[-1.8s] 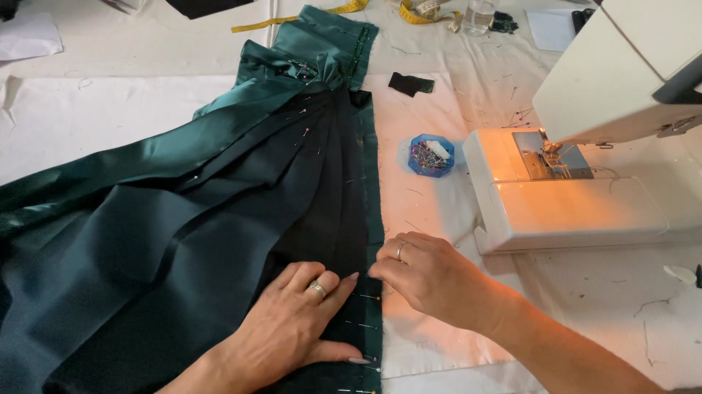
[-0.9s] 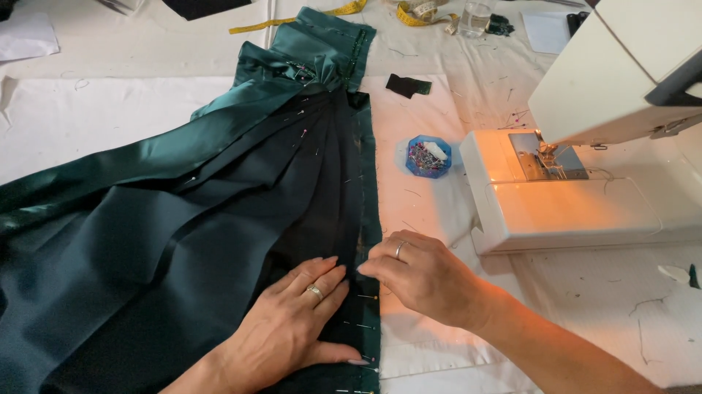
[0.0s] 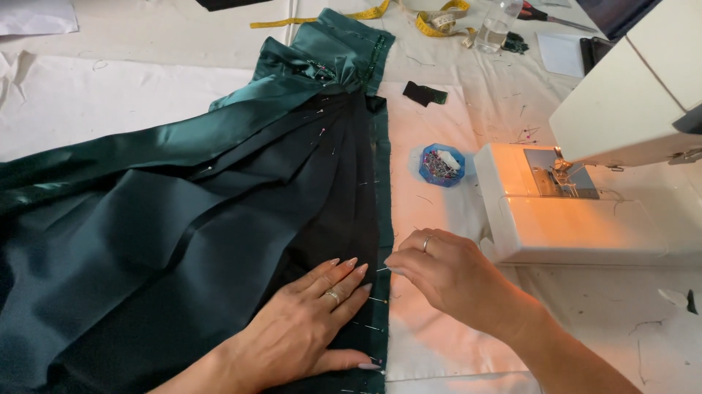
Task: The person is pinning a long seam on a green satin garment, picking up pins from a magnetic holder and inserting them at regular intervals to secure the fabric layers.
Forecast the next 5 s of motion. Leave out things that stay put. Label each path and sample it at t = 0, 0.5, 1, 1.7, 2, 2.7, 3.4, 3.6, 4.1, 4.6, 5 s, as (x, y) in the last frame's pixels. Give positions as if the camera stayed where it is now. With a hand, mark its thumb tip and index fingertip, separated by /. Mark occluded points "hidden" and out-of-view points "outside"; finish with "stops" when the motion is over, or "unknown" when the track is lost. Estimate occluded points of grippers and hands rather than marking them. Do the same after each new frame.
ball-head sewing pin: (382, 269) (378, 275) (377, 273) (376, 276) (379, 277) (377, 277) (367, 276) (373, 276) stops
left hand: (373, 364)/(369, 289) (373, 366)/(368, 290) (372, 365)/(368, 291) (371, 365)/(369, 291) (373, 364)/(371, 293) (373, 364)/(369, 292) (371, 361)/(362, 292) (370, 360)/(364, 295) (374, 317)/(358, 245) (402, 257)/(406, 232) (411, 242)/(403, 242)
right hand: (397, 270)/(390, 262) (400, 277)/(385, 273) (406, 273)/(388, 274) (401, 284)/(392, 287) (384, 283)/(387, 284) (385, 285)/(385, 288) (373, 282)/(378, 284) (388, 265)/(397, 261) (439, 243)/(444, 246) (427, 250)/(438, 250) (434, 248)/(431, 250)

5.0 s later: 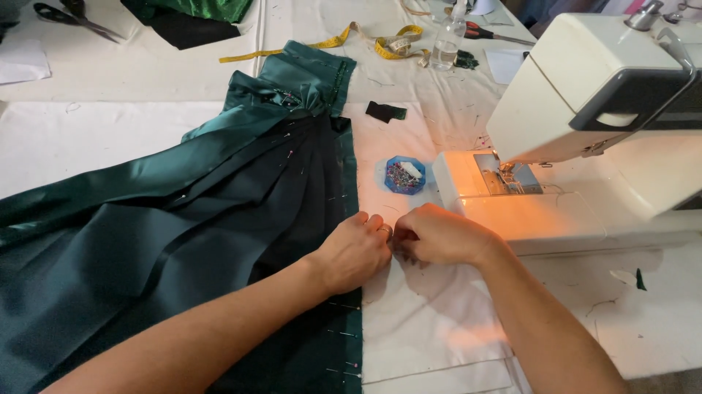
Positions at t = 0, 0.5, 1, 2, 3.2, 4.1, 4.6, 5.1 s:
yellow-head sewing pin: hidden (373, 270) (361, 275) (359, 242) (351, 242) (345, 249) (350, 249) (354, 246)
left hand: (382, 248)/(374, 249) (362, 271)/(360, 283) (348, 280)/(357, 286) (343, 287)/(348, 259) (344, 294)/(343, 269) (343, 288)/(331, 268) (364, 319)/(343, 268) (366, 343)/(347, 272)
right hand: (401, 251)/(399, 254) (385, 267)/(384, 274) (362, 280)/(366, 286) (376, 236)/(366, 243) (380, 236)/(371, 248) (380, 237)/(365, 251) (382, 240)/(370, 253) (385, 239)/(374, 252)

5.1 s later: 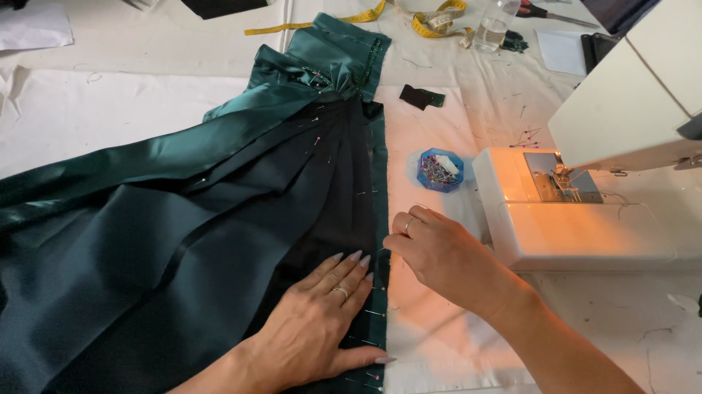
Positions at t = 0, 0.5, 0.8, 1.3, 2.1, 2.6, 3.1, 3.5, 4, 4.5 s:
yellow-head sewing pin: (382, 247) (379, 262) stops
right hand: (416, 243)/(403, 256) (398, 261)/(399, 271) (398, 263)/(399, 272) (395, 264)/(389, 267) stops

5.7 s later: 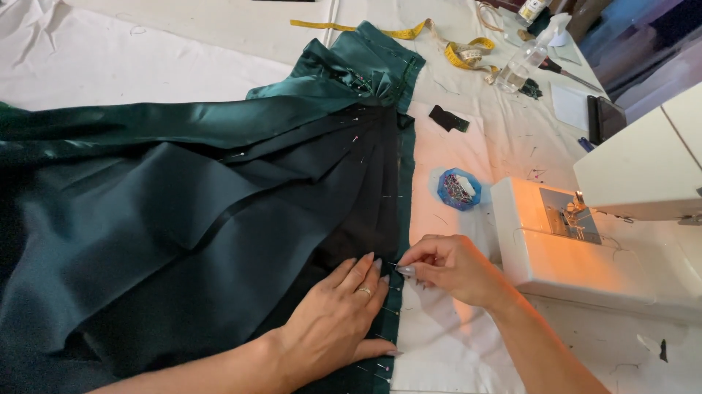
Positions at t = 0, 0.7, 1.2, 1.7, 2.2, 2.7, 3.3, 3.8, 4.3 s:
left hand: (399, 354)/(385, 279) (395, 354)/(384, 281) (362, 383)/(360, 327) outside/(295, 378) (286, 389)/(293, 384) outside/(313, 384) outside/(297, 365) outside/(262, 373) (249, 389)/(248, 387)
right hand: (406, 268)/(399, 266) (398, 262)/(423, 256) unknown

